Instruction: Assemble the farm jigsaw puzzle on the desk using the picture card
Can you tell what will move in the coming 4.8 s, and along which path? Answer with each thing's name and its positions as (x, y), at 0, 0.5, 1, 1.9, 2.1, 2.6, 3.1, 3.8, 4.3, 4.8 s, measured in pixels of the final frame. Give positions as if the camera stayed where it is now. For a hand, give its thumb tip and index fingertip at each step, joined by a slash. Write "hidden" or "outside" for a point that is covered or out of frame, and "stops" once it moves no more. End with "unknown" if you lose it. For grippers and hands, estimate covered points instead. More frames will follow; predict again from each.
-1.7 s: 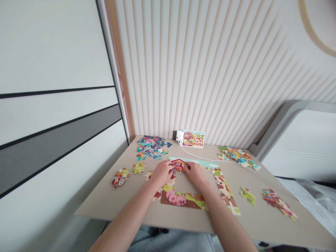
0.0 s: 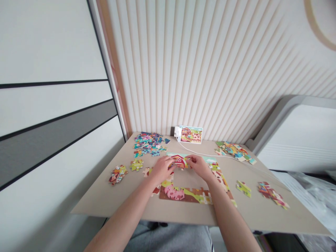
left hand: (175, 167)/(177, 163) (175, 165)/(176, 164) (175, 166)/(176, 166) (177, 171)/(180, 170) (178, 173)/(182, 173) (178, 173)/(182, 171) (178, 173)/(183, 169) (177, 172)/(181, 171) (153, 167)/(155, 158) (127, 175)/(127, 167)
right hand: (187, 160)/(185, 160) (189, 159)/(184, 158) (192, 161)/(190, 160) (191, 165)/(190, 165) (191, 168)/(190, 167) stops

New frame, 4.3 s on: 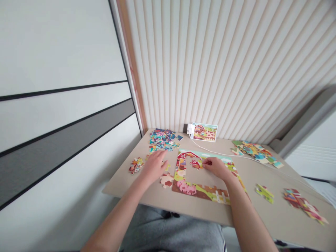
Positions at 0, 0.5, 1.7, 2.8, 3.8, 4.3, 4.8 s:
pink and brown cow-spot puzzle piece: hidden hidden (144, 166) (145, 166) (144, 165) (177, 162) (188, 158)
small bunch of colorful puzzle pieces: (136, 165) (140, 164) (133, 161) (148, 177) stops
left hand: (166, 161)/(168, 153) (143, 167)/(143, 160) (136, 163)/(132, 156) (141, 165)/(139, 161) (141, 165)/(139, 164) (179, 157)/(181, 154) (188, 162)/(189, 152)
right hand: (204, 166)/(204, 166) (205, 165)/(203, 166) (204, 165)/(204, 166) (204, 165)/(203, 166) (203, 163)/(202, 164) (199, 158)/(197, 160) (195, 157)/(195, 160)

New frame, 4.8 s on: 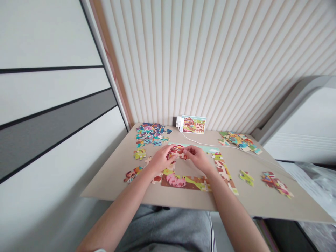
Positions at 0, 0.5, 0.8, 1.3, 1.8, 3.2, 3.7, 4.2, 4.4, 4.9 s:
pink and brown cow-spot puzzle piece: (177, 152) (179, 153) (180, 153) (180, 155) (180, 156) (216, 166) (213, 167) (217, 160) (213, 163) (210, 166)
left hand: (177, 156)/(178, 145) (178, 159)/(179, 148) (178, 160)/(179, 149) (179, 161)/(180, 151) (179, 160)/(182, 149) (177, 159)/(181, 157) (176, 160)/(180, 159) stops
right hand: (184, 151)/(184, 153) (185, 151)/(183, 151) (185, 150)/(183, 150) (185, 150)/(184, 151) (185, 151)/(183, 152) (224, 161)/(221, 162) (222, 165)/(219, 166) (225, 159)/(222, 160) (221, 160)/(218, 161) (222, 160)/(219, 160)

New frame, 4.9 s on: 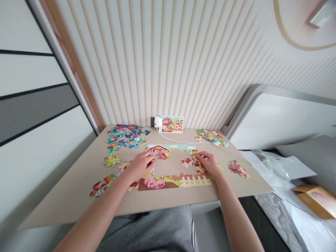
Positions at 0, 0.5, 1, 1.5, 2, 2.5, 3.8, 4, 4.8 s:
left hand: (154, 162)/(157, 160) (154, 162)/(157, 161) (154, 162)/(158, 161) (154, 162)/(157, 160) (152, 162)/(156, 159) (153, 162)/(156, 158) (157, 165)/(164, 160) (158, 165)/(163, 159) (162, 162)/(163, 159)
right hand: (197, 155)/(196, 155) (190, 166)/(187, 157) (190, 164)/(187, 157) (190, 163)/(188, 159) (201, 155)/(199, 155) (200, 157)/(197, 156) (218, 169)/(218, 163) (217, 169)/(217, 164) (230, 168)/(231, 164)

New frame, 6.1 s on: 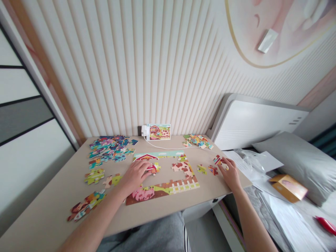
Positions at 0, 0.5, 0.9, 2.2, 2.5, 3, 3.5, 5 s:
red barn-window puzzle piece: (153, 168) (152, 168) (144, 160) (135, 155) stops
red puzzle piece with white stripe: (218, 161) (193, 152) (192, 156) (190, 158) (189, 158) (188, 157) (189, 157) (188, 160)
left hand: (151, 172)/(153, 167) (150, 172)/(152, 167) (143, 165)/(143, 159) (133, 159)/(132, 156) stops
right hand: (219, 164)/(221, 158) (196, 154)/(195, 153) (195, 158)/(198, 152) (194, 159)/(195, 156) (193, 160)/(194, 157) (192, 160)/(194, 159) (192, 161)/(194, 160) (190, 162)/(193, 164)

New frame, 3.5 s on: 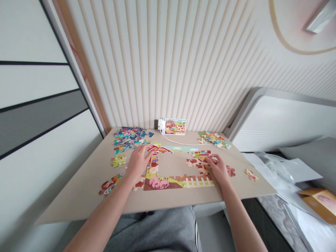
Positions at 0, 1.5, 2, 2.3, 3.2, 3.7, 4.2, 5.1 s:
red barn-window puzzle piece: (153, 148) (153, 148) (157, 151) (158, 151) (150, 145) (150, 143) (151, 144) (161, 151)
red puzzle piece with white stripe: (204, 154) (203, 157) (203, 157) (203, 156) (165, 151) (160, 153) (161, 153) hidden
left hand: (152, 151)/(151, 148) (153, 151)/(151, 148) (156, 155)/(157, 150) (157, 155)/(157, 150) (149, 149)/(149, 146) (149, 148)/(149, 145) (150, 149)/(150, 146) (158, 156)/(159, 152)
right hand: (207, 158)/(210, 158) (206, 160)/(208, 161) (206, 159)/(209, 157) (206, 159)/(207, 152) (167, 150)/(170, 150) (164, 152)/(167, 152) (164, 153)/(167, 153) (174, 147)/(171, 148)

